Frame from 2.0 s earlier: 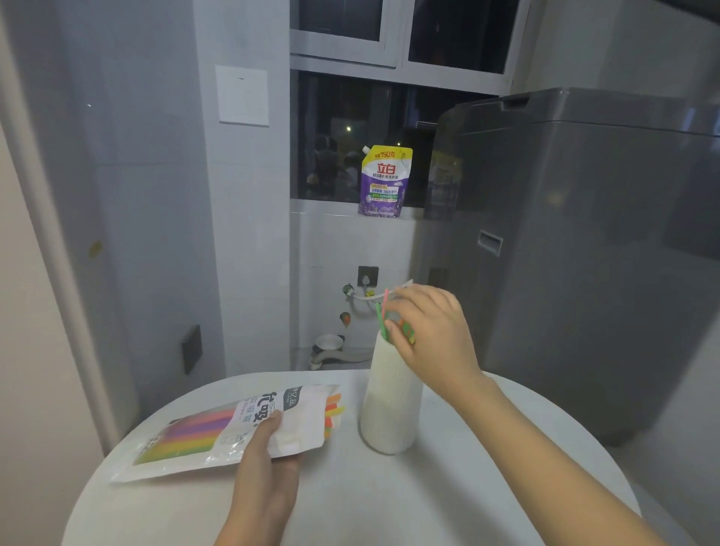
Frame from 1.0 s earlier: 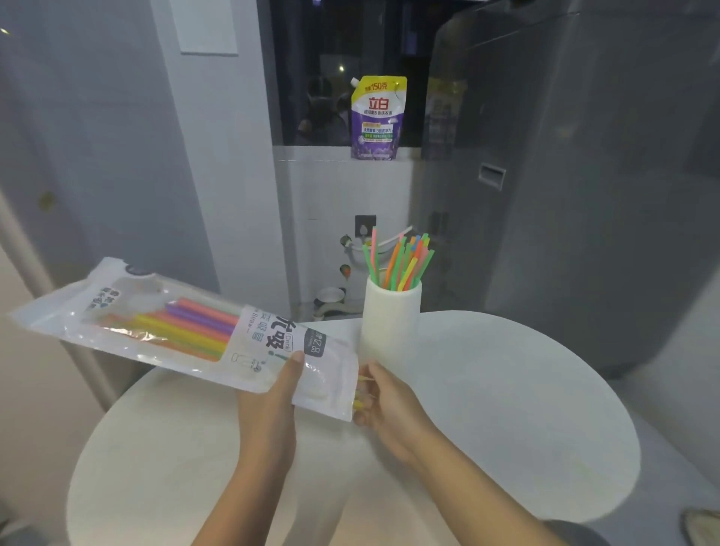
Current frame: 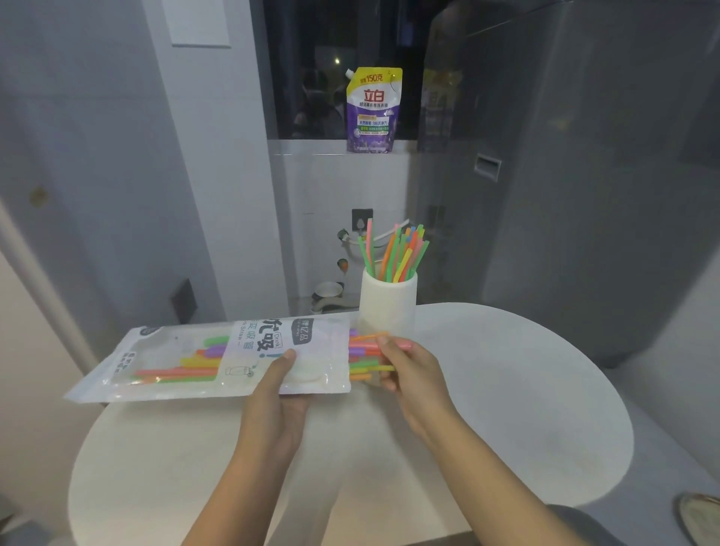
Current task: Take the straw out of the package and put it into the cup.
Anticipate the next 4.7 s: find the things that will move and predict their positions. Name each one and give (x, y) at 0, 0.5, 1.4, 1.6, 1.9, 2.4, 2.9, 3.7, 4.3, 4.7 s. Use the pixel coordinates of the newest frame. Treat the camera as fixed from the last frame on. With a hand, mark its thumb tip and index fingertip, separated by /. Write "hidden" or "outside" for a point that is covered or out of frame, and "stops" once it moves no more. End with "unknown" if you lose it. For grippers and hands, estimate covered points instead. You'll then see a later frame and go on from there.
plastic straw package: (223, 360) (237, 360) (234, 379) (232, 378) (227, 378) (228, 375) (226, 375) (229, 373) (230, 368) (215, 357)
bunch of pink, orange and yellow straws: (366, 356) (374, 358) (438, 252) (464, 206) (477, 141) (407, 178) (402, 226) (377, 261) hidden hidden
right hand: (381, 338)/(371, 347) (375, 327)/(360, 322) (476, 180)/(435, 216) (500, 124)/(473, 161) (515, 40)/(481, 86) (400, 95)/(388, 116) (396, 173)/(386, 203) (386, 228)/(379, 217) (373, 275)/(362, 267) (354, 366)/(346, 367)

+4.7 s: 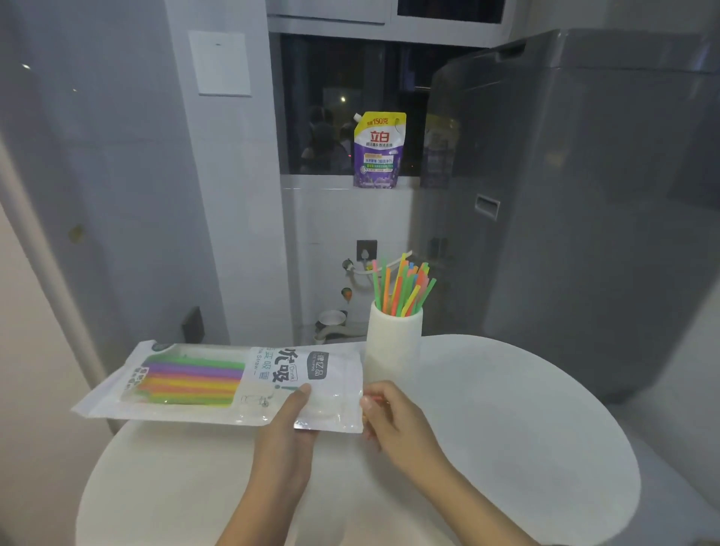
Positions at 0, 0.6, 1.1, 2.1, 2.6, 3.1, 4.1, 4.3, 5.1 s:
plastic straw package: (231, 386) (222, 404) (251, 401) (252, 412) (252, 408) (254, 404) (248, 394) (234, 382) (226, 368)
bunch of orange, green and yellow straws: (359, 390) (364, 392) (387, 400) (460, 207) (437, 208) (403, 285) (390, 296) hidden hidden
bunch of purple, pink and green straws: hidden hidden hidden (218, 415) (217, 413) (217, 409) (209, 389) (195, 367) (374, 403)
left hand: (309, 385)/(302, 363) (299, 388)/(281, 371) (321, 393)/(305, 369) (308, 392)/(303, 374) (308, 390)/(299, 370) (309, 390)/(299, 369) (309, 387)/(301, 366) (307, 385)/(299, 365) (315, 385)/(303, 360)
right hand: (363, 398)/(354, 399) (399, 368)/(390, 374) (393, 368)/(380, 364) (482, 114)/(466, 176) (438, 126)/(429, 172) (391, 250)/(396, 251) (399, 285)/(386, 268) (381, 356)/(367, 347) (382, 379)/(374, 395)

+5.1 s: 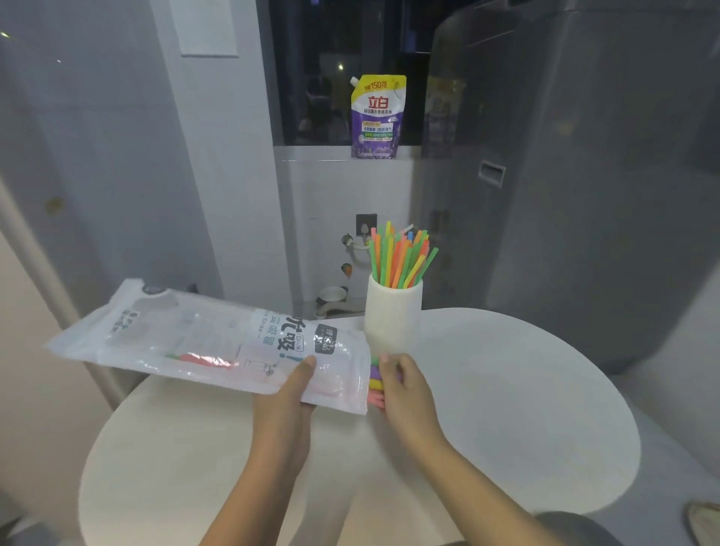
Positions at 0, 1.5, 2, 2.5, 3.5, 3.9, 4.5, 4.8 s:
plastic straw package: (219, 343) (252, 379) (248, 385) (237, 383) (234, 377) stops
bunch of purple, pink and green straws: (372, 377) (367, 357) (429, 317) (456, 186) (426, 207) (418, 209) (409, 213) (406, 218)
left hand: (311, 359)/(299, 334) (314, 368)/(302, 349) (310, 371)/(299, 351) stops
right hand: (381, 353)/(373, 368) (399, 331)/(385, 334) (445, 264)/(446, 298) (455, 114)/(453, 148) (416, 141)/(415, 162) (403, 143)/(406, 152) (382, 155)/(389, 164) (380, 169)/(387, 188)

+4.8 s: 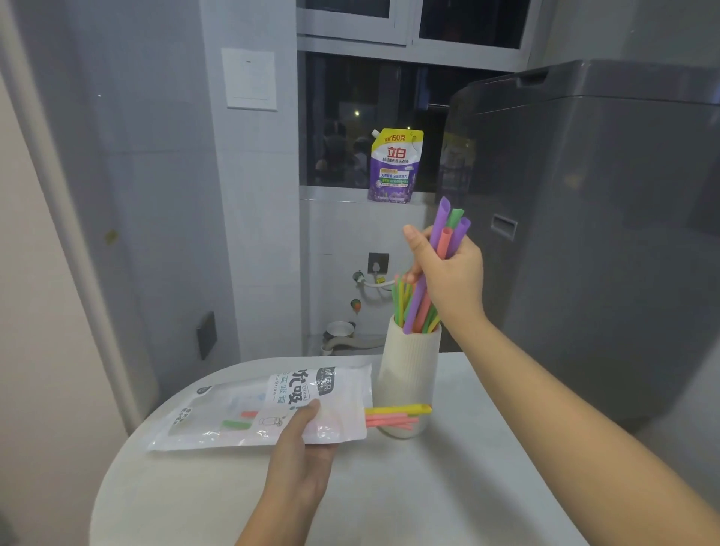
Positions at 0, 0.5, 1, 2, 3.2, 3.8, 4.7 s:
plastic straw package: (263, 408) (266, 405) (269, 404) (273, 431) (272, 413) stops
bunch of purple, pink and green straws: (433, 270) (436, 269) (436, 271) (443, 270) (438, 269) (433, 267) (419, 296)
bunch of yellow, pink and green straws: (370, 418) (370, 417) (371, 419) (358, 476) (368, 474) stops
left hand: (323, 402)/(314, 384) (324, 401)/(314, 381) (324, 401)/(315, 382) (313, 440)/(290, 447) (450, 331)/(428, 308) (421, 329)/(416, 318) (426, 324)/(409, 286)
right hand: (411, 226)/(417, 243) (410, 228)/(415, 227) (407, 235)/(411, 245) (429, 235)/(433, 244) (417, 240)/(419, 241) (411, 246)/(416, 248) (412, 243)/(413, 199)

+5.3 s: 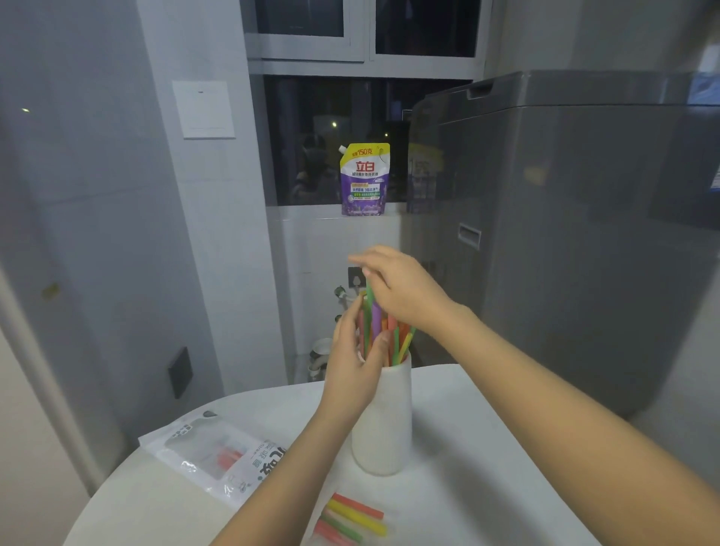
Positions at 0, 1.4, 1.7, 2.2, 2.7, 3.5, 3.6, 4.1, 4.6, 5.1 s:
plastic straw package: (231, 464) (231, 464) (231, 464) (235, 471) (249, 453) (221, 367) (210, 371) (184, 456) (234, 462) (223, 466)
bunch of yellow, pink and green straws: (340, 516) (340, 516) (340, 516) (330, 522) (314, 518) (321, 484) (318, 477) (299, 475) (337, 473) (392, 445)
left hand: (387, 330)/(368, 293) (377, 314)/(378, 293) (365, 329)/(366, 308) (303, 470)/(300, 456) (275, 480)/(234, 481) (303, 435)/(273, 410) (296, 433)/(266, 408) (268, 446)/(268, 438) (311, 454)/(312, 442) (285, 456)/(289, 452)
right hand: (364, 266)/(349, 252) (393, 328)/(396, 287) (398, 349)/(399, 309) (342, 482)/(340, 458) (319, 479)/(319, 473) (333, 450)/(308, 484) (328, 456)/(311, 486) (352, 441)/(345, 459) (339, 437)/(333, 419) (407, 388)/(401, 436)

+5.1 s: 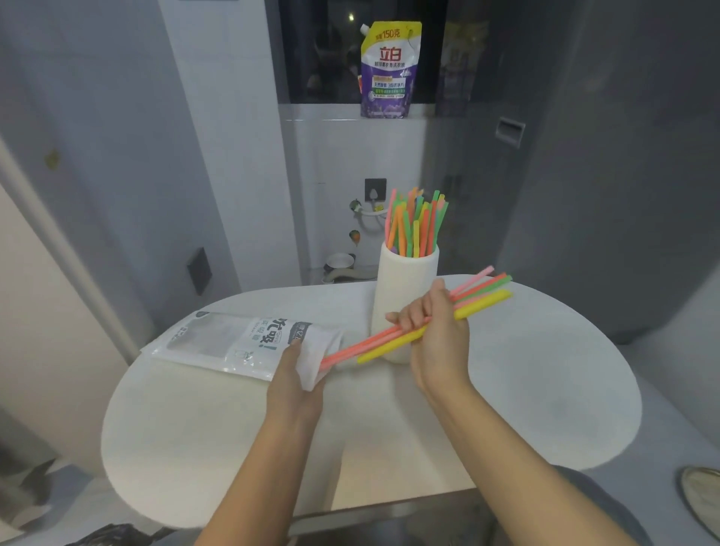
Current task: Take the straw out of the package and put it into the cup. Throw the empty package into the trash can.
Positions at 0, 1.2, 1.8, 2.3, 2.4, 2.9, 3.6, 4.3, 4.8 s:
bunch of yellow, pink and green straws: (416, 324) (466, 203) (523, 87) (494, 106) (483, 119) (469, 132) (433, 184) (418, 218) (411, 227)
left hand: (306, 340)/(308, 338) (424, 278)/(430, 300) (439, 220)/(405, 158) (424, 197)/(427, 189) (422, 195)/(425, 187) (421, 196)/(423, 201) (443, 246)/(428, 214) (441, 231)/(422, 176) (438, 233)/(403, 174)
right hand: (432, 278)/(425, 318) (437, 153)/(465, 191) (501, 25)/(520, 66) (478, 48)/(484, 84) (469, 59)/(472, 97) (457, 75)/(456, 118) (417, 147)/(416, 172) (426, 169)/(416, 163) (425, 204)/(409, 174)

